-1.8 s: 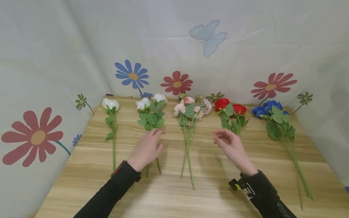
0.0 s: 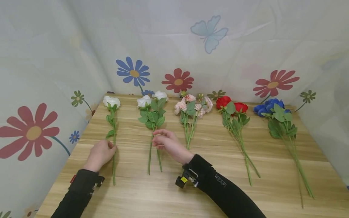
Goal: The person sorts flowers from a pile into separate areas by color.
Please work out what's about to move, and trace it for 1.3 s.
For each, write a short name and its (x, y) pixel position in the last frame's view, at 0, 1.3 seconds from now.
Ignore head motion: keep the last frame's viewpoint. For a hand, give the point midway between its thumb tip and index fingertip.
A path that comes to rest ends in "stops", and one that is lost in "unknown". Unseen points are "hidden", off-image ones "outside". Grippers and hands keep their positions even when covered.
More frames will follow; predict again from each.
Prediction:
single white rose with green stem: (115, 134) (152, 123)
left hand: (120, 147) (155, 139)
right hand: (157, 135) (187, 133)

